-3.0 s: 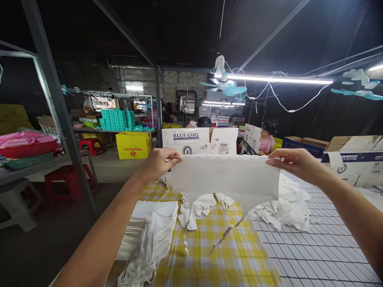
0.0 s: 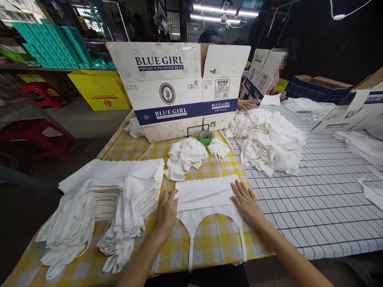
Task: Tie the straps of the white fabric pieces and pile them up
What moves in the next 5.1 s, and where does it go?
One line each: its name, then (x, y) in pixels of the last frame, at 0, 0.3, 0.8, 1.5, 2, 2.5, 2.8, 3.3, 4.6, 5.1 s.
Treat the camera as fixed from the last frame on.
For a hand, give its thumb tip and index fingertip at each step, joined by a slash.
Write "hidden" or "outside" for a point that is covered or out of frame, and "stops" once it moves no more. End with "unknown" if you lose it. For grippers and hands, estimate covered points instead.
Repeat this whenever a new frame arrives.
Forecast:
left hand: (175, 197)/(178, 188) (196, 208)/(197, 192) (178, 198)/(173, 200) (196, 202)/(195, 187) (238, 204)/(243, 193) (238, 205)/(243, 193) unknown

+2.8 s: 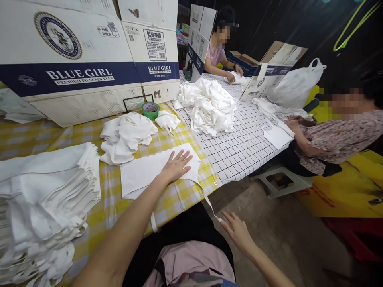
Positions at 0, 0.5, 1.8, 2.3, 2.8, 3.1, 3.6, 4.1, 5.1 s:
right hand: (224, 218)/(222, 210) (205, 201)/(205, 205) (245, 207)/(243, 204) (267, 200)/(265, 192) (258, 192)/(256, 193) (246, 165)/(243, 168) (226, 161)/(224, 165) (209, 174)/(207, 171) (186, 163)/(185, 166)

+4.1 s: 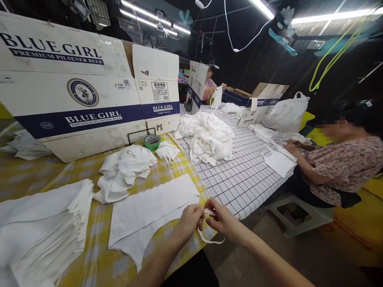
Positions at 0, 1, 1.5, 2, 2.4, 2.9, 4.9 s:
white camisole top with straps: (152, 211) (151, 210) (150, 210) (151, 209) (150, 210) (150, 211) (129, 232)
left hand: (204, 209)/(204, 219) (177, 204)/(181, 205) (178, 205)/(179, 207) (177, 205)/(179, 207) (177, 206)/(179, 208) (181, 217)/(184, 201) outside/(130, 263)
right hand: (210, 217)/(207, 213) (186, 199)/(184, 203) (186, 201)/(185, 206) (185, 201)/(183, 205) (180, 202)/(180, 206) (204, 233)/(202, 225) outside

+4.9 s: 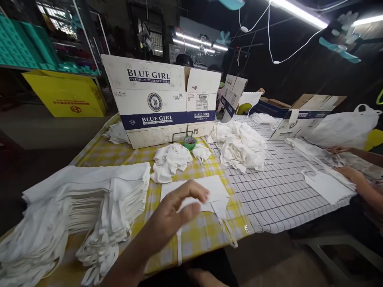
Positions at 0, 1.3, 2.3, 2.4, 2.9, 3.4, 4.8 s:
white camisole top with straps: (194, 191) (182, 208) (176, 201) (179, 198) (187, 198) (187, 196) (185, 194)
left hand: (184, 226)/(195, 211) (183, 221)/(186, 203) (192, 206)/(196, 216) (188, 207)/(190, 210) (182, 209)/(185, 208) (181, 207)/(185, 209) (184, 204)/(183, 207)
right hand: outside/(178, 273) (230, 244)/(217, 246) (197, 204)/(193, 206) (197, 202)/(191, 204) (192, 207)/(190, 207) (189, 204)/(187, 206) (186, 203)/(182, 205)

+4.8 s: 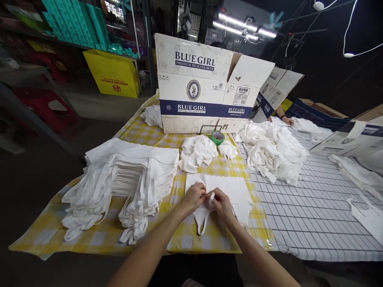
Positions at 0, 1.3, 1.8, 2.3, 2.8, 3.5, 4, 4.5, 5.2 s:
white camisole top with straps: (218, 189) (235, 191) (227, 191) (243, 198) (239, 196) (233, 194) (251, 198) hidden (130, 152)
left hand: (209, 197)/(208, 199) (207, 195)/(212, 185) (244, 202)/(249, 193) (214, 196)/(216, 182) (209, 202)/(212, 188) (193, 176)/(190, 178) (199, 176)/(196, 176) unknown
right hand: (212, 197)/(208, 197) (253, 222)/(251, 223) (264, 261)/(259, 262) (218, 259)/(208, 258) (201, 270)/(196, 261) (248, 184)/(250, 185) (263, 189)/(259, 182) (266, 178)/(253, 177) (174, 151)/(169, 151)

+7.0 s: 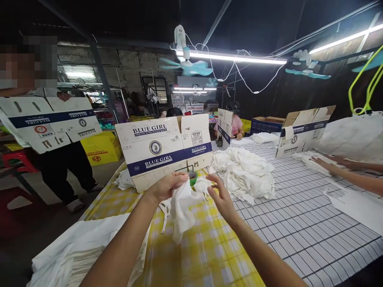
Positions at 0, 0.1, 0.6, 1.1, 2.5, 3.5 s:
white camisole top with straps: (184, 207) (192, 217) (198, 248) (199, 223) (214, 221) (193, 183)
left hand: (189, 179)/(187, 184) (198, 186)/(195, 191) (183, 227)/(182, 231) (156, 205)/(162, 204) (171, 225)/(171, 229) (121, 163)/(121, 163)
right hand: (209, 190)/(207, 179) (205, 182)/(198, 178) (228, 234)/(226, 226) (239, 204)/(238, 202) (257, 177)/(254, 180) (263, 139)/(265, 141)

